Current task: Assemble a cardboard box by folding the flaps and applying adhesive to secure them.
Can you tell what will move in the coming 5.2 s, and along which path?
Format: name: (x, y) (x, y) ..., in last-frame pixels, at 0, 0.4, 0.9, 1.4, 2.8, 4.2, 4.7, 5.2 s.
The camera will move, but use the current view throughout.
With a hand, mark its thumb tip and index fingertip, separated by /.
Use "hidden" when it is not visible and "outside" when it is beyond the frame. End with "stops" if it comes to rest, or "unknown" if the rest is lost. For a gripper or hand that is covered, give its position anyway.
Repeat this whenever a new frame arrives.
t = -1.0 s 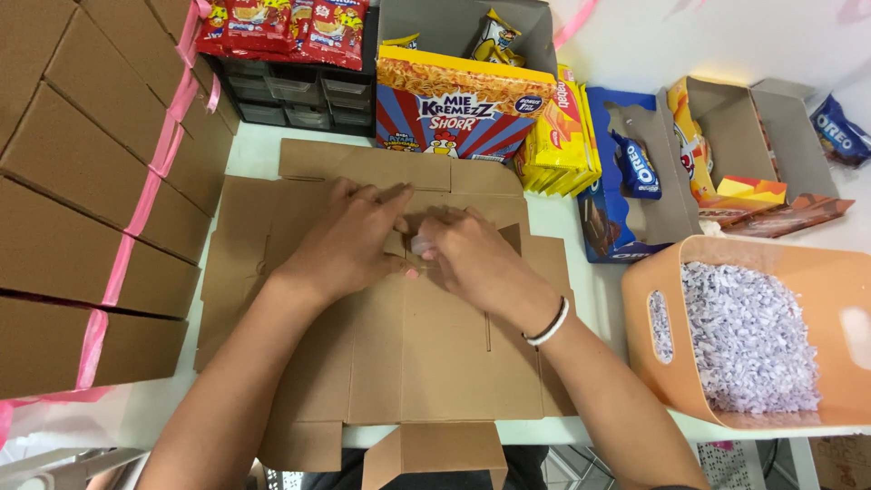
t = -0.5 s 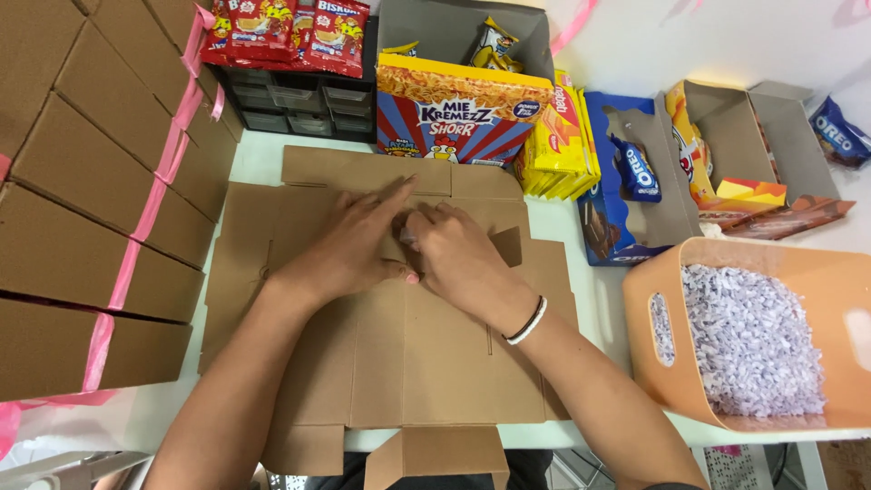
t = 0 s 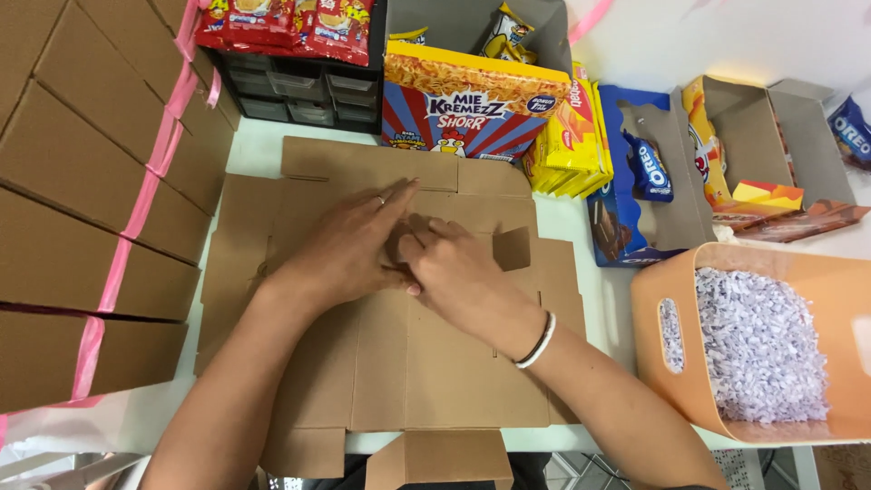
brown die-cut cardboard box blank: (404, 313) (403, 315) (413, 320) (417, 317) (416, 314) (414, 318) (417, 324) (447, 351)
small translucent adhesive tape roll: (441, 226) (469, 212) (514, 192) (564, 216) (523, 237) (564, 228) (577, 232) (694, 238)
left hand: (407, 288)/(419, 180) (402, 291)/(408, 176) (427, 303)/(433, 210) (440, 233)/(448, 175) (427, 232)/(436, 220) (395, 206)/(393, 165) (449, 236)/(448, 199) (503, 227)/(500, 211)
right hand: (417, 280)/(405, 251) (422, 256)/(403, 231) (500, 202)/(505, 195) (539, 213)/(555, 203) (498, 244)/(524, 241) (533, 230)/(567, 222) (537, 237)/(573, 230) (672, 237)/(645, 241)

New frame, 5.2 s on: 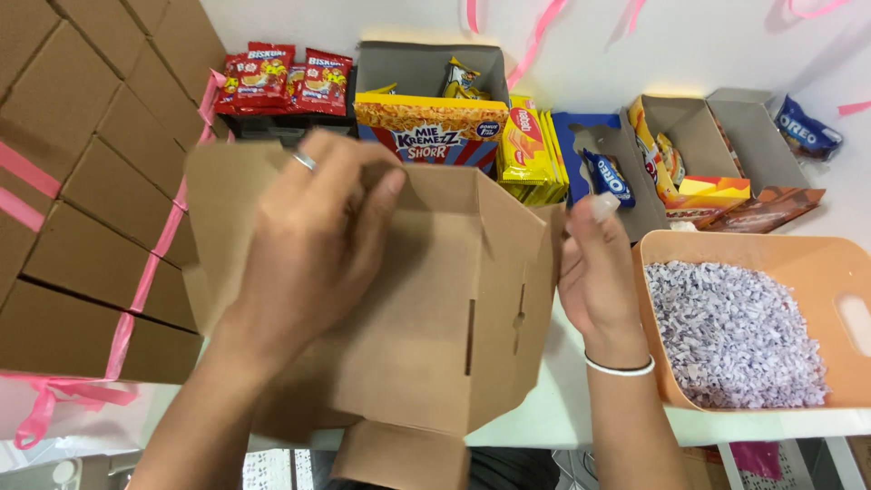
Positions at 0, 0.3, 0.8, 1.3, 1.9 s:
brown die-cut cardboard box blank: (388, 299) (404, 281) (256, 335) (399, 363) (415, 347)
small translucent adhesive tape roll: (603, 206) (593, 220) (547, 204) (700, 361) (562, 356)
left hand: (389, 175)/(390, 167) (292, 29)/(336, 62) (193, 12)/(302, 58) (342, 216)/(393, 163) (368, 232)/(397, 212)
right hand: (582, 206)/(568, 215) (573, 226)/(556, 220) (525, 224)/(527, 189) (620, 361)/(678, 358) (550, 361)/(578, 352)

